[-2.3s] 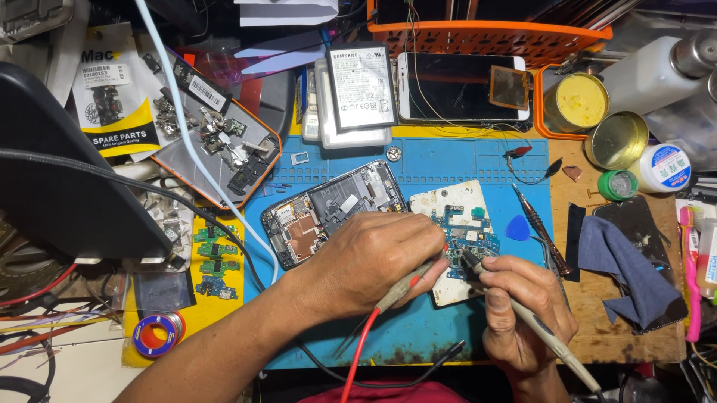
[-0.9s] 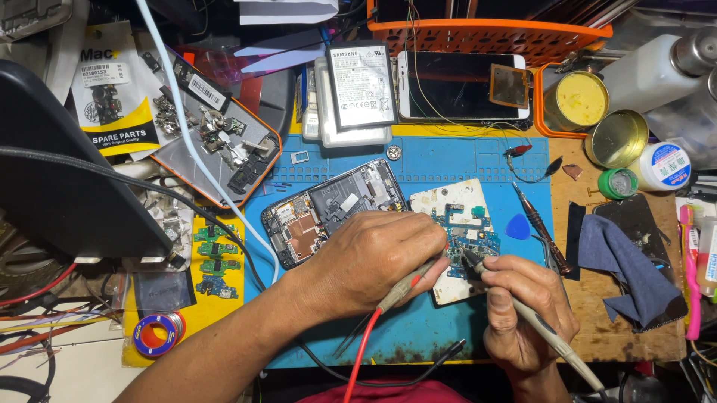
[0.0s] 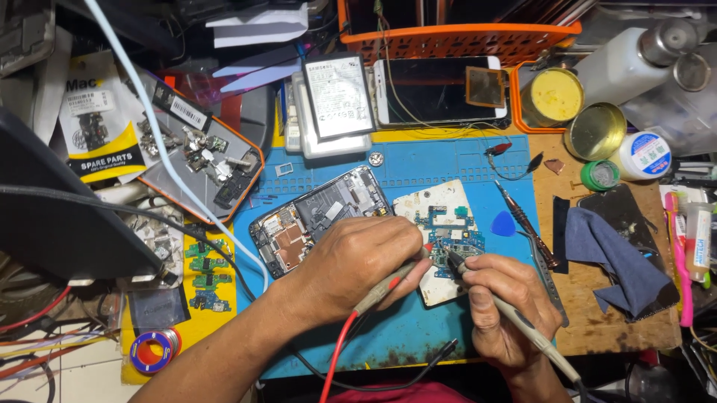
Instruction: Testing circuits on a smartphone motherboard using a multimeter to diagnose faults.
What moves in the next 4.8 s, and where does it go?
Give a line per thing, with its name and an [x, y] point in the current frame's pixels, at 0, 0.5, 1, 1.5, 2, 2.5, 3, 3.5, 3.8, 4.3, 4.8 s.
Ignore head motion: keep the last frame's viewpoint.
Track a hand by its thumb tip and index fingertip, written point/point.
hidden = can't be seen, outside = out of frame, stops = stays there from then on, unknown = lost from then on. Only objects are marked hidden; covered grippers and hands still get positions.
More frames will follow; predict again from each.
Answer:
grey multimeter probe with red lead: [389, 283] [388, 283] [387, 284] [383, 283] [384, 281] [380, 271] [376, 247] [400, 232] [401, 218] [393, 238] [388, 237]
grey multimeter probe with black lead: [512, 313] [509, 317] [513, 321] [516, 330] [512, 336] [480, 320] [487, 318] [498, 318] [512, 300] [510, 285] [503, 284]
blue smartphone motherboard: [451, 241] [451, 241] [451, 241] [451, 241] [451, 241] [451, 241] [452, 242] [477, 244] [473, 244] [472, 243] [467, 243]
stained white rectangular block: [440, 243] [440, 243] [440, 243] [440, 243] [440, 243] [440, 243] [441, 240] [465, 238] stops
left hand: [431, 257]/[403, 260] [436, 257]/[418, 263] [438, 258]/[421, 261] [437, 259]/[422, 260] [437, 261]/[425, 261] [434, 258]/[422, 255] [431, 245]/[420, 246] [453, 241]/[439, 246] [450, 230]/[435, 235] [445, 236]/[429, 241] [447, 236]/[434, 238]
right hand: [478, 287]/[470, 274] [478, 291]/[469, 277] [482, 293]/[471, 278] [486, 301]/[478, 285] [474, 302]/[481, 287] [435, 308]/[451, 297] [433, 307]/[462, 297] [454, 299]/[484, 295] [472, 288]/[513, 251] [473, 284]/[506, 236] [463, 286]/[499, 237]

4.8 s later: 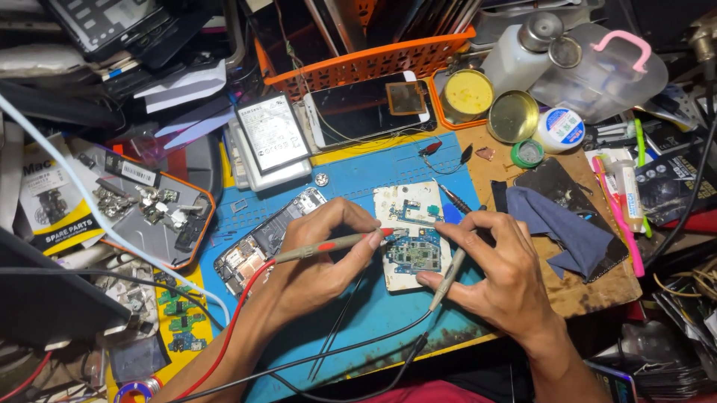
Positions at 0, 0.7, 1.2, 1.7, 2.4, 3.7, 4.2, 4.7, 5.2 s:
grey multimeter probe with red lead: [328, 245] [331, 255] [335, 260] [341, 263] stops
grey multimeter probe with black lead: [454, 269] [479, 306] [461, 306] stops
left hand: [380, 234]/[371, 238] [377, 235]/[364, 240] [378, 240]/[363, 246] [381, 244]/[366, 250] [382, 247]/[368, 253] [379, 245]/[364, 250] stops
right hand: [420, 278]/[441, 227] [444, 285]/[449, 273] [438, 295]/[434, 279] stops

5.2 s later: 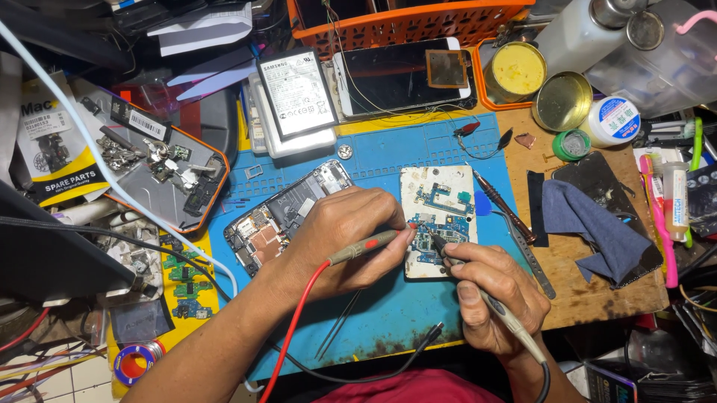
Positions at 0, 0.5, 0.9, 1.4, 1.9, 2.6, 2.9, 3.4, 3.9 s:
grey multimeter probe with black lead: [491, 300] [491, 299] [496, 303] [492, 300] [493, 299] [494, 300] [494, 304] [494, 303] [509, 316]
right hand: [468, 284]/[461, 270] [468, 281]/[460, 270] [473, 286]/[466, 274] [471, 283]/[462, 271] [473, 282]/[464, 270] [472, 282]/[464, 271] [471, 285]/[463, 275] [471, 284]/[463, 274] [486, 288]/[488, 270]

